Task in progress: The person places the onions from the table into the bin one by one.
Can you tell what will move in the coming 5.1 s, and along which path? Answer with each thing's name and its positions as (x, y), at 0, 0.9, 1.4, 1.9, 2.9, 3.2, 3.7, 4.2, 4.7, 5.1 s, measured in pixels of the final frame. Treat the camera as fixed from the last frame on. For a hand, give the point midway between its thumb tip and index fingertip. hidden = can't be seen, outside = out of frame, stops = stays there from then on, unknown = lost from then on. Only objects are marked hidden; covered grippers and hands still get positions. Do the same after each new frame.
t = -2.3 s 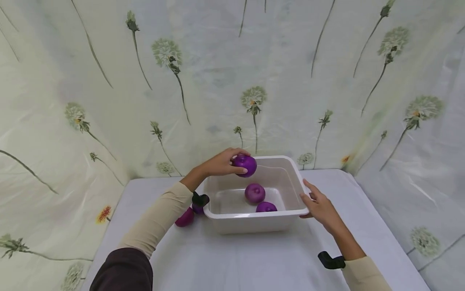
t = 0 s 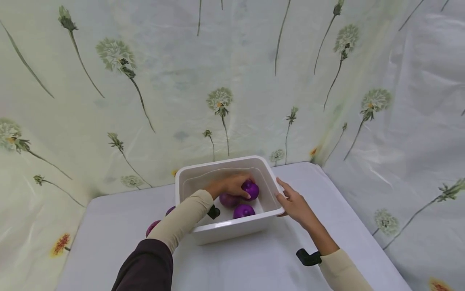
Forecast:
left hand: (260, 189) (259, 197) (259, 195) (261, 183) (192, 176) (178, 189) (171, 200) (169, 209) (170, 216) (169, 219)

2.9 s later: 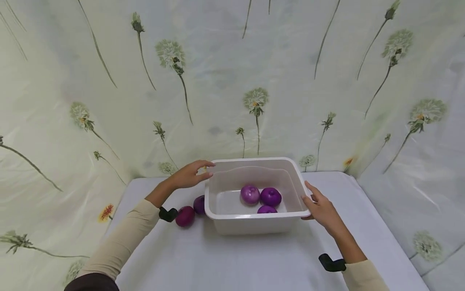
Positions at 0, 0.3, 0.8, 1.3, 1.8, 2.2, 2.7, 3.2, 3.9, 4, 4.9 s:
magenta onion: (185, 217) (185, 217) (185, 217) (185, 217) (184, 216) (184, 215) (184, 215) (182, 215) (179, 190) (180, 186) (210, 168)
left hand: (223, 169) (209, 181) (202, 190) (199, 198) (199, 205) (198, 207) (198, 208) (197, 209) (192, 186) (194, 183) (223, 165)

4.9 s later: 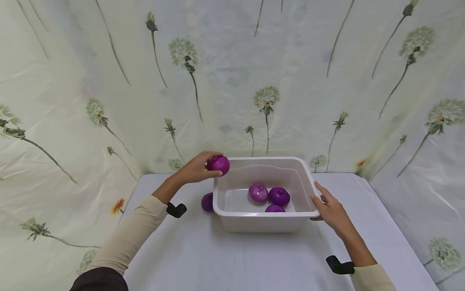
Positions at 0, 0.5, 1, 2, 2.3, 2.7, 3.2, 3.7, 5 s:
magenta onion: (219, 166) (236, 161) (255, 161) (281, 176) (284, 181) (289, 190) (292, 199) (292, 204) (290, 211)
left hand: (231, 164) (249, 160) (268, 160) (292, 176) (296, 182) (301, 191) (304, 201) (305, 206) (302, 213)

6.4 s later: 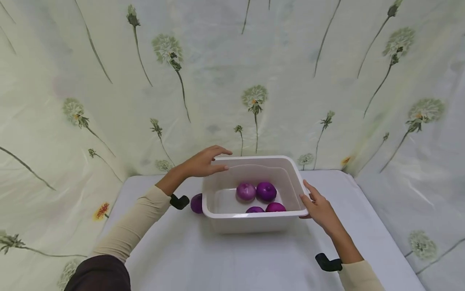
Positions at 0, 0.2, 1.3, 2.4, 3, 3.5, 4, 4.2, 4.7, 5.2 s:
dark purple onion: (198, 204) (198, 204) (198, 204) (197, 203) (197, 202) (188, 196) (182, 175) (188, 168) (214, 158) (242, 156)
left hand: (239, 161) (225, 162) (211, 197) (213, 200) (212, 199) (200, 193) (194, 174) (199, 167) (224, 158) (254, 155)

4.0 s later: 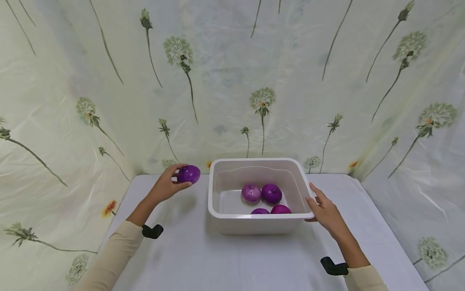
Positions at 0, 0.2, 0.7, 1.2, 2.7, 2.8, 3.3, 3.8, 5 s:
dark purple onion: (189, 175) (195, 168) (221, 159) (249, 157) (274, 195) (273, 196) (272, 200) (270, 203) (266, 208)
left hand: (200, 174) (206, 167) (231, 159) (260, 157) (279, 195) (279, 197) (279, 201) (279, 204) (275, 206)

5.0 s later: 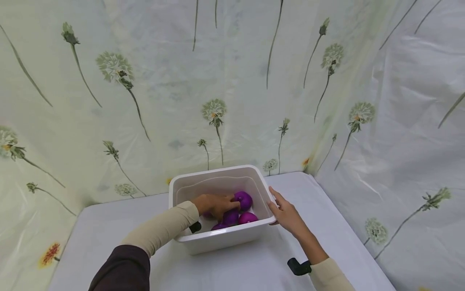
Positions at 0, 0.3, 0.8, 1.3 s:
left hand: (239, 214) (241, 212) (243, 197) (233, 191)

